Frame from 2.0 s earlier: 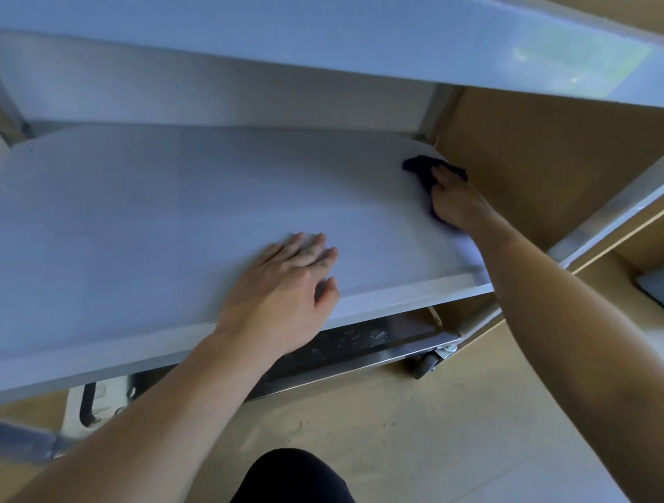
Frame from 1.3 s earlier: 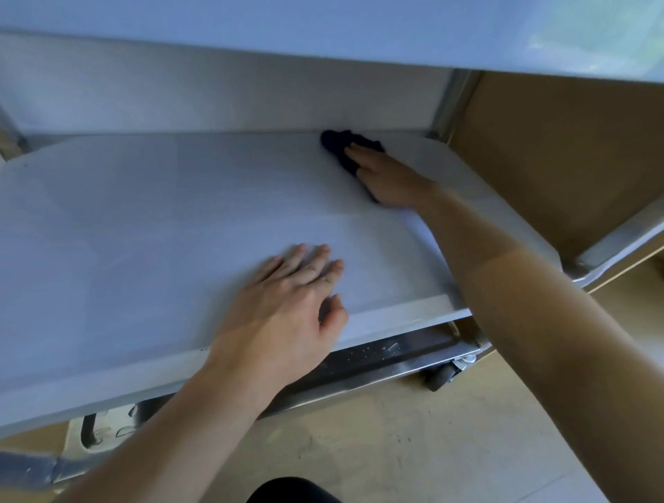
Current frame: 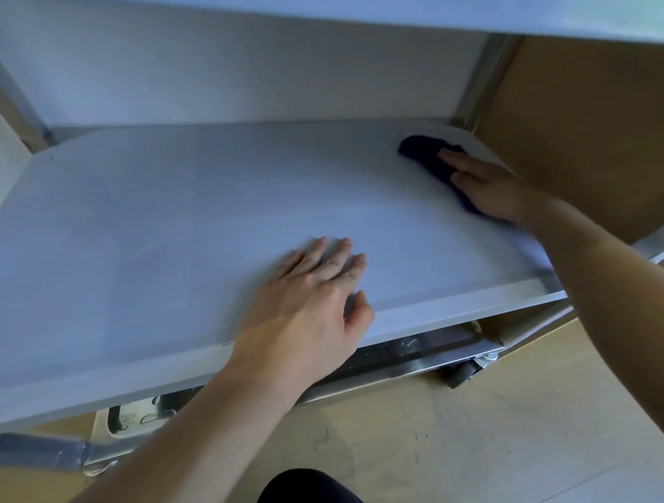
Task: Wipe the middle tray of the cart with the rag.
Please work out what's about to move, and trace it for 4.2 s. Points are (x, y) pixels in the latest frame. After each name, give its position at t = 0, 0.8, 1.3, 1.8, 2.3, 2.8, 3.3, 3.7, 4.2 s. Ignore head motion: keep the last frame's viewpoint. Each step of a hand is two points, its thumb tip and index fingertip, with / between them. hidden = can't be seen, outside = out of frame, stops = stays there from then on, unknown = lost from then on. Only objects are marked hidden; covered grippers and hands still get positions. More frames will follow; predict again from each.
purple rag: (438, 161) (423, 171) (314, 143) (311, 198) (316, 186) (329, 179) (178, 190) (307, 163) (228, 127)
left hand: (358, 292)/(359, 259) (361, 292)/(361, 253) (358, 292)/(359, 254) (360, 293)/(360, 250) (317, 289)/(312, 304) (99, 327)/(105, 289) (98, 330)/(106, 292) (89, 333)/(108, 300) (96, 330)/(106, 299)
right hand: (455, 173)/(441, 152) (447, 185)/(427, 161) (328, 159)/(316, 137) (346, 216)/(317, 197) (337, 200)/(316, 179) (334, 200)/(326, 169) (186, 211)/(172, 185) (314, 177)/(309, 154) (226, 150)/(225, 131)

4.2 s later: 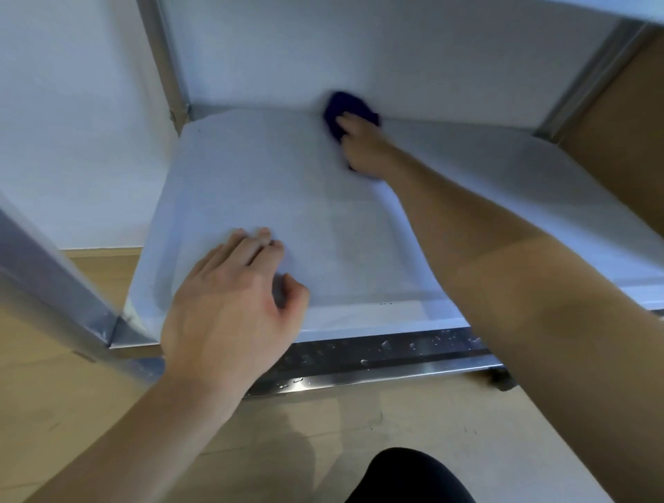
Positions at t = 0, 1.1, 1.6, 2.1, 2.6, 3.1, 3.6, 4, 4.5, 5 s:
purple rag: (350, 118) (398, 116) (232, 108) (182, 156) (244, 127) (286, 119) (406, 124) (530, 142) (577, 168) (640, 227)
left hand: (278, 278)/(273, 255) (289, 275)/(274, 253) (283, 278)/(273, 253) (274, 276)/(270, 254) (272, 276)/(272, 253) (334, 265)/(319, 265) (472, 273)/(444, 260) (470, 272)/(451, 254) (470, 272)/(452, 256) (476, 274)/(456, 260)
right hand: (346, 138)/(342, 121) (376, 131)/(386, 117) (226, 132)/(224, 127) (208, 182)/(178, 156) (257, 142)/(239, 121) (296, 131)/(280, 110) (417, 136)/(407, 117) (536, 152)/(533, 133) (588, 179)/(580, 163) (656, 249)/(633, 220)

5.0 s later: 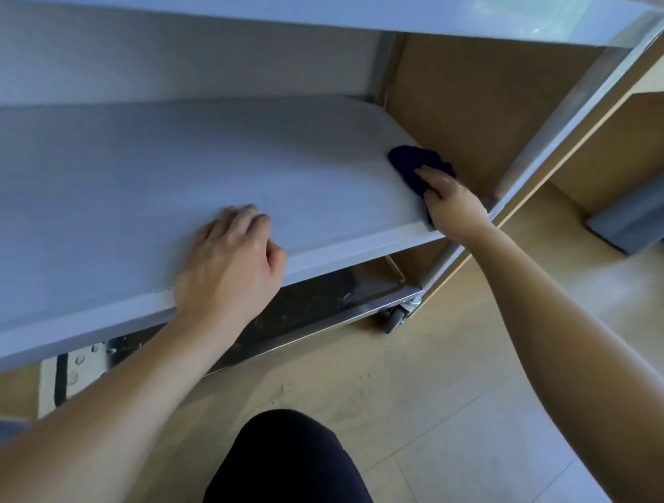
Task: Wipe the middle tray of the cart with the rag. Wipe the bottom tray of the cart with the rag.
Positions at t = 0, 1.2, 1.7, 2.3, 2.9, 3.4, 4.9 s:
purple rag: (421, 171) (301, 176) (284, 189) (232, 191) outside outside (80, 392)
left hand: (260, 243)/(255, 232) (260, 245)/(255, 229) (250, 243)/(249, 225) outside outside outside (41, 470)/(50, 448)
right hand: (432, 188)/(418, 166) (312, 199)/(291, 175) (286, 209)/(270, 182) (228, 217)/(216, 186) outside outside (65, 409)/(80, 374)

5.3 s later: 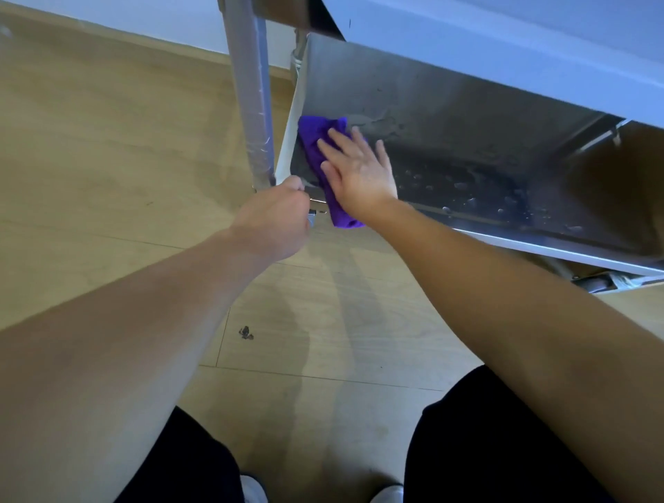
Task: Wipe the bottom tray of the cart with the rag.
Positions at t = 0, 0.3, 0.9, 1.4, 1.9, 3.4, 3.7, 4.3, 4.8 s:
purple rag: (326, 161) (344, 146) (365, 147) (374, 146) (326, 158) (356, 162) (386, 147) (359, 154) (472, 172)
left hand: (298, 213)/(298, 206) (290, 214)/(295, 212) (286, 211)/(298, 199) (286, 215)/(309, 183) (297, 207)/(309, 201) (311, 217)/(308, 178) (308, 219)/(307, 181) (314, 212)/(310, 174) (437, 212)/(432, 191)
right hand: (328, 161)/(322, 138) (303, 172)/(290, 139) (342, 153)/(340, 128) (365, 149)/(363, 125) (322, 172)/(310, 151) (348, 175)/(342, 142) (386, 152)/(383, 122) (369, 159)/(355, 128) (484, 174)/(477, 145)

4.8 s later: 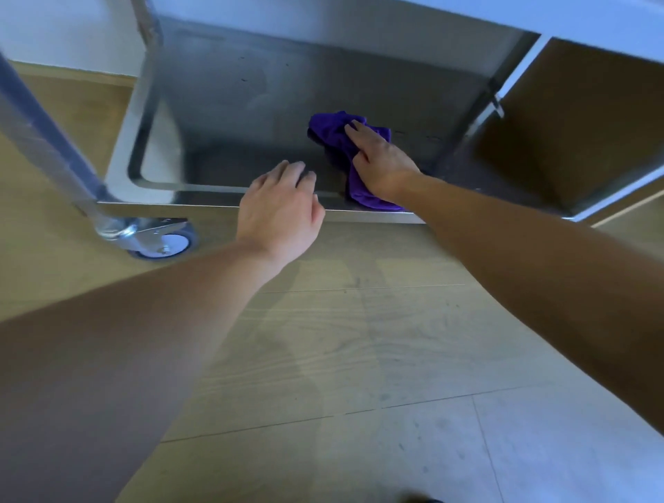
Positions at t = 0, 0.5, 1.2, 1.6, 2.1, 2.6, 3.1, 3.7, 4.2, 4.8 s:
purple rag: (352, 150) (486, 172) (457, 161) (531, 176) (459, 161) (516, 171) (504, 155) (421, 110) (341, 103) (188, 100)
left hand: (311, 196)/(306, 176) (416, 202)/(413, 183) (418, 205)/(410, 187) (419, 204)/(411, 186) (420, 202)/(412, 185) (417, 197)/(411, 184) (366, 150)/(369, 135) (356, 157)/(357, 146) (247, 156)/(253, 149) (147, 176)/(156, 167)
right hand: (362, 150)/(350, 121) (500, 176)/(487, 150) (465, 172)/(452, 145) (538, 176)/(540, 154) (465, 170)/(452, 146) (522, 166)/(519, 148) (513, 144)/(509, 130) (417, 101)/(413, 93) (334, 91)/(328, 78) (188, 99)/(178, 81)

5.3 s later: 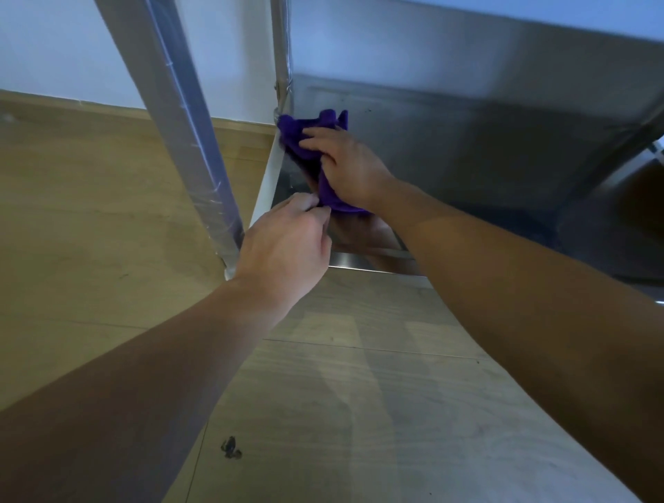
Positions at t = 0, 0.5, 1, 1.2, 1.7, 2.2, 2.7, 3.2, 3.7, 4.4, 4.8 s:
purple rag: (319, 150) (441, 155) (649, 200) outside outside (624, 147) (622, 160) (564, 134) (572, 161) (551, 155) (493, 128)
left hand: (320, 227)/(321, 222) (372, 207)/(334, 210) (560, 238)/(529, 231) (629, 253)/(586, 248) (629, 248)/(609, 221) (627, 246)/(618, 218) (632, 247)/(616, 224) (625, 246)/(622, 214) (603, 236)/(600, 227) (425, 211)/(423, 201) (421, 211)/(415, 202)
right hand: (326, 152)/(303, 139) (449, 160)/(437, 141) outside/(659, 180) outside outside (622, 148)/(613, 139) (637, 161)/(622, 147) (567, 137)/(553, 128) (577, 162)/(564, 147) (553, 154)/(542, 141) (489, 128)/(481, 123)

